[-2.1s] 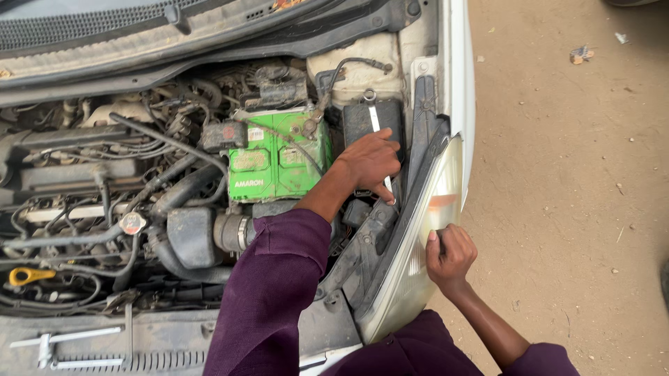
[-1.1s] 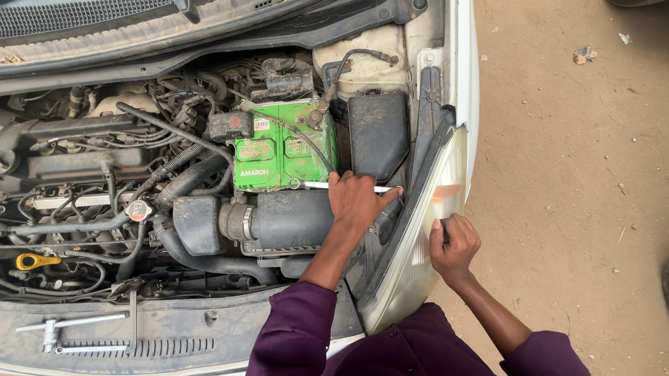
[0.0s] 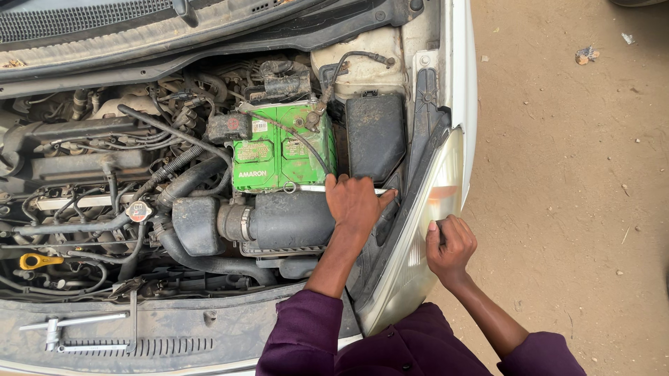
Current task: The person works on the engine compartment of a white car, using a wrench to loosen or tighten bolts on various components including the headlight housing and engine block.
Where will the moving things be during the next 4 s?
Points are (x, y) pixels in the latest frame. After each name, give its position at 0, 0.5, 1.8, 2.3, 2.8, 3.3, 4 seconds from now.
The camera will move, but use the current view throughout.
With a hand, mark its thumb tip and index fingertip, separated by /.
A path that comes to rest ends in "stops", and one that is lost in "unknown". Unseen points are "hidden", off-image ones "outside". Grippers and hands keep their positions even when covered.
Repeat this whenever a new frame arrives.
silver double-ended ring wrench: (342, 190) (342, 195) (350, 130) (340, 192) (342, 191) (345, 196) (344, 206)
left hand: (396, 195)/(367, 200) (395, 192)/(367, 202) (389, 178)/(359, 158) (393, 193)/(364, 198) (395, 192)/(370, 196) (395, 187)/(376, 196) (394, 187)/(374, 199)

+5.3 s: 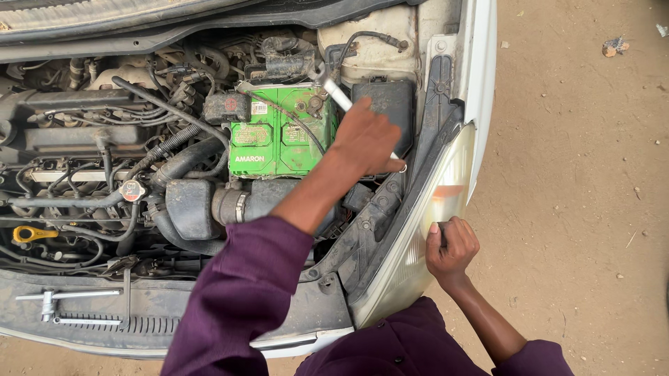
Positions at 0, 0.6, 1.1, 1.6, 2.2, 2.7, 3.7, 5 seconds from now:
silver double-ended ring wrench: (362, 121) (338, 189) (341, 206) (345, 210) (351, 220) (341, 185) (382, 135) (362, 140)
left hand: (401, 171)/(378, 148) (396, 186)/(372, 192) (394, 187)/(374, 201) (394, 188)/(375, 204) (395, 188)/(375, 203) (399, 189)/(371, 188) (391, 194)/(384, 169) (399, 186)/(380, 173)

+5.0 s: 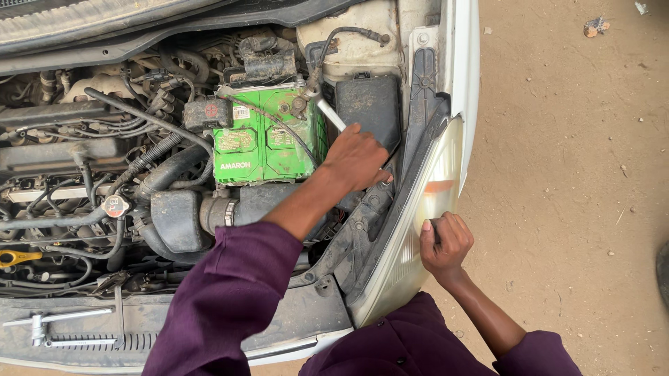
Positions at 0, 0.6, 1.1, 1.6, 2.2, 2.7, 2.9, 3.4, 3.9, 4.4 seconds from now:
silver double-ended ring wrench: (350, 136) (331, 210) (339, 214) (348, 225) (338, 152) (350, 136) (333, 124) (336, 206) (343, 215) (340, 209)
left hand: (389, 182)/(369, 169) (379, 181)/(362, 192) (387, 186)/(373, 197) (384, 185)/(376, 196) (388, 183)/(374, 171) (389, 177)/(380, 163) (387, 159)/(374, 149) (388, 181)/(372, 193) (387, 182)/(375, 196) (387, 183)/(374, 190)

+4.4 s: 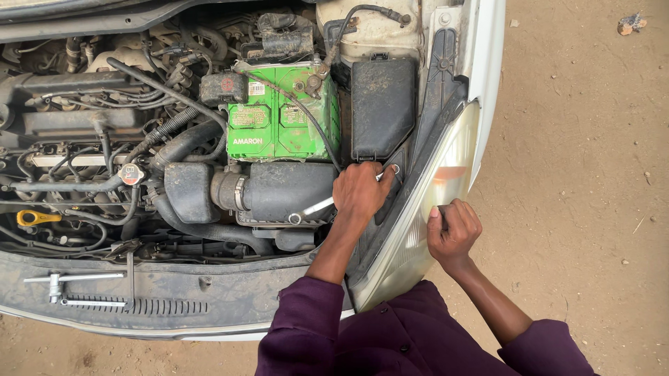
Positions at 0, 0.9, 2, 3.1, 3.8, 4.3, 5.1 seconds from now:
silver double-ended ring wrench: (345, 194) (335, 126) (349, 137) (351, 195) (358, 201) (366, 119) (347, 186)
left hand: (392, 168)/(379, 175) (394, 143)/(379, 138) (398, 168)/(386, 158) (398, 165)/(382, 178) (398, 164)/(387, 176) (396, 167)/(388, 148) (398, 162)/(384, 170)

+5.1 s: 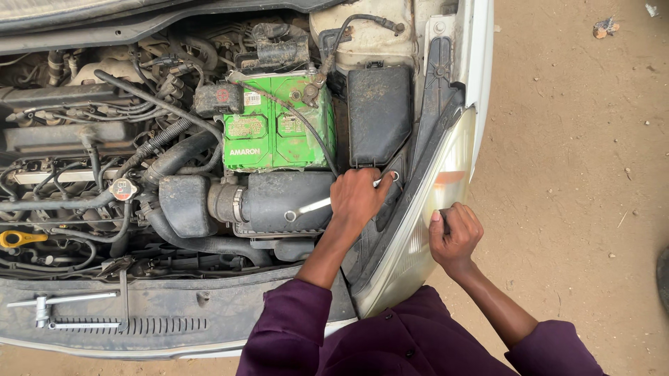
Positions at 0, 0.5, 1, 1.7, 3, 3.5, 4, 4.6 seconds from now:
silver double-ended ring wrench: (343, 196) (350, 203) (347, 153) (339, 158) (359, 216) (357, 210) (347, 128) (349, 201)
left hand: (394, 172)/(379, 180) (396, 174)/(383, 183) (397, 176)/(384, 167) (398, 161)/(379, 160) (398, 177)/(387, 190) (398, 175)/(387, 184) (407, 156)/(393, 145) (396, 171)/(382, 179)

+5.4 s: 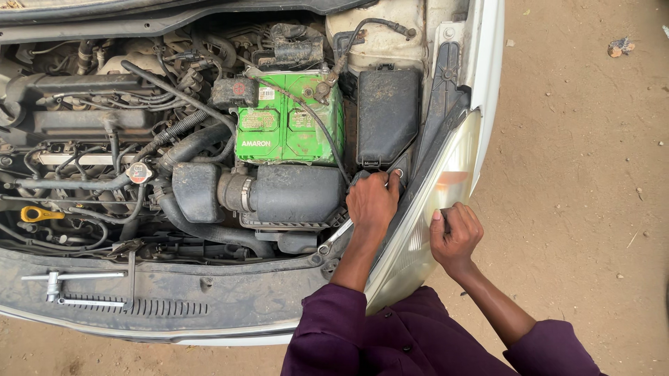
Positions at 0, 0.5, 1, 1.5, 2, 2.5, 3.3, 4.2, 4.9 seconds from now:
silver double-ended ring wrench: (361, 212) (361, 138) (333, 179) (362, 213) (357, 143) (343, 146) (348, 185) (343, 151) (357, 205)
left hand: (398, 172)/(389, 187) (397, 176)/(385, 163) (388, 168)/(373, 173) (399, 173)/(389, 190) (401, 174)/(385, 163) (390, 172)/(377, 165) (401, 173)/(385, 181) (399, 163)/(380, 164) (397, 171)/(387, 182)

